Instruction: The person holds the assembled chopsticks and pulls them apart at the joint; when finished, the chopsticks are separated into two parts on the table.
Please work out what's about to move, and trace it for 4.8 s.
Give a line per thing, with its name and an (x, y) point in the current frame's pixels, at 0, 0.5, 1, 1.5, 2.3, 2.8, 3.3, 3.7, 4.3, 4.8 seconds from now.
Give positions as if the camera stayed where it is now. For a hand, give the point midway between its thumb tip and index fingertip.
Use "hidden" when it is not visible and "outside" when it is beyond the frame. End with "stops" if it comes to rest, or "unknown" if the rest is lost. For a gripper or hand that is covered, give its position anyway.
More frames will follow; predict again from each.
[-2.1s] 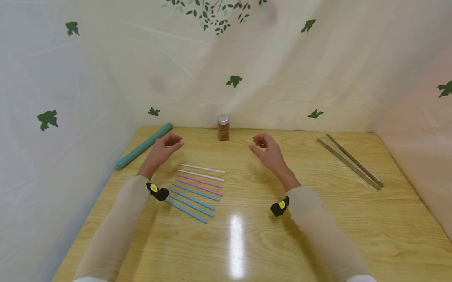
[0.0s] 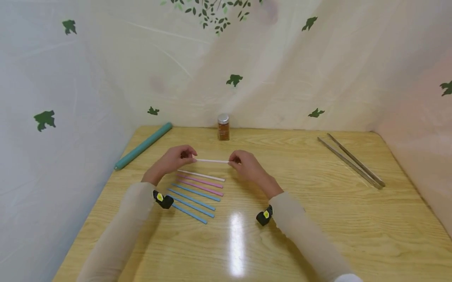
white chopstick tip half: (201, 161) (212, 159) (216, 160) (217, 160) (220, 155) (221, 155) (171, 148) (208, 146) (249, 147) (258, 148)
white chopstick handle half: (224, 162) (236, 159) (238, 160) (240, 160) (242, 156) (244, 156) (298, 146) (301, 147) (296, 149) (291, 147)
left hand: (197, 159) (215, 160) (222, 161) (224, 160) (224, 156) (225, 155) (177, 149) (210, 146) (251, 147) (261, 149)
right hand: (230, 162) (236, 158) (235, 162) (238, 160) (241, 157) (243, 157) (299, 147) (302, 147) (297, 149) (290, 148)

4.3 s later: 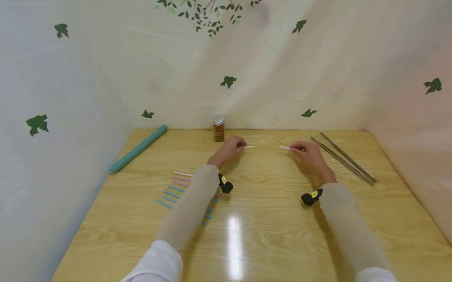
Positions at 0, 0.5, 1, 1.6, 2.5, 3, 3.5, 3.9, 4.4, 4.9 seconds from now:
white chopstick handle half: (290, 149) (286, 147) (282, 147) (278, 146) stops
left hand: (246, 148) (256, 149) (256, 147) (253, 146) (253, 144) (239, 145) (209, 150) (196, 156) (183, 165) (185, 172)
right hand: (291, 149) (284, 147) (281, 147) (277, 146) (277, 143) (270, 142) (248, 154) (231, 165) (221, 171) (216, 175)

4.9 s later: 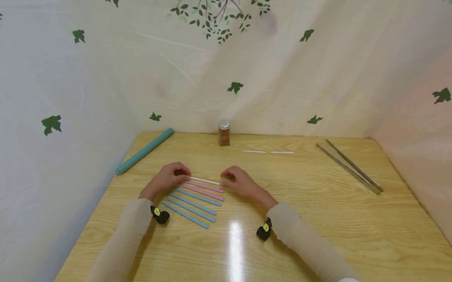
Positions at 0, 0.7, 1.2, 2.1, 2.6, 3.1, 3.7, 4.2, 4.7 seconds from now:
white chopstick tip half: (192, 179) (191, 177) (200, 172) (211, 169) (212, 168) (213, 166) (215, 165) (216, 163) (177, 158)
white chopstick handle half: (213, 183) (214, 182) (223, 172) (233, 170) (235, 169) (236, 168) (237, 167) (239, 166) (277, 156)
left hand: (191, 176) (192, 176) (199, 169) (217, 170) (218, 169) (219, 167) (220, 166) (221, 164) (184, 158)
right hand: (222, 180) (223, 184) (229, 173) (227, 171) (229, 171) (231, 169) (234, 168) (236, 167) (274, 156)

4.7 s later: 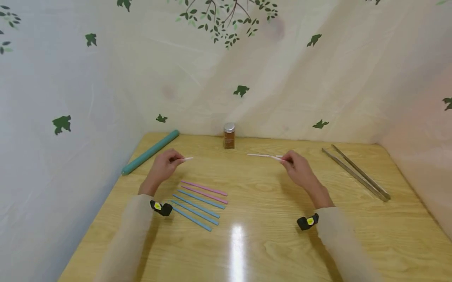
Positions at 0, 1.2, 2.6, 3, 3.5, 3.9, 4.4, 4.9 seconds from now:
white chopstick tip half: (182, 160) (240, 159) (258, 160) stops
white chopstick handle half: (282, 160) (297, 162) (289, 162) stops
left hand: (189, 160) (243, 160) (261, 160) (262, 159) (262, 157) (255, 161) (215, 165) (192, 173)
right hand: (279, 160) (298, 162) (288, 161) (288, 162) (288, 160) (275, 161) (250, 173) (230, 185)

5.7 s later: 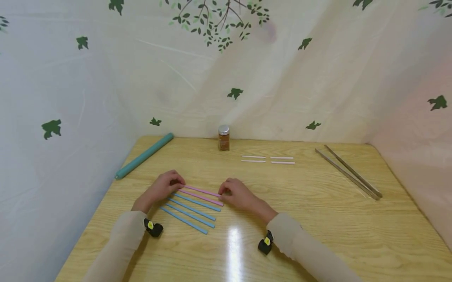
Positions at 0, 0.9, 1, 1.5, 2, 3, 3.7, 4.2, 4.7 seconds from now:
pink chopstick tip half: (189, 188) (200, 180) (203, 180) (215, 179) (219, 178) (221, 177) (222, 175) (185, 163) (217, 167)
pink chopstick handle half: (211, 194) (224, 182) (227, 181) (237, 180) (241, 179) (243, 178) (245, 176) (297, 167) (297, 167)
left hand: (185, 185) (201, 182) (205, 181) (216, 180) (224, 179) (226, 177) (226, 174) (187, 164) (222, 166)
right hand: (220, 196) (232, 182) (234, 181) (233, 178) (233, 180) (238, 178) (243, 175) (295, 166) (295, 167)

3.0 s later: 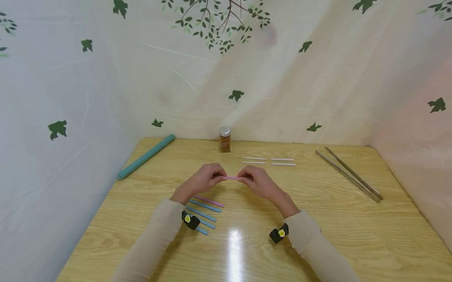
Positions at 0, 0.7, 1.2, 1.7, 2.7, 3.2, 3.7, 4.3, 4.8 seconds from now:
pink chopstick tip half: (221, 178) (223, 175) (186, 164) (218, 168) (252, 168) stops
pink chopstick handle half: (243, 179) (245, 177) (297, 168) (298, 168) (285, 170) stops
left hand: (227, 178) (226, 175) (189, 165) (222, 167) (255, 168) (257, 167) (258, 166) (256, 167) (230, 173)
right hand: (239, 179) (244, 176) (295, 168) (296, 168) (283, 169) (282, 168) (283, 168) (275, 169) (255, 178)

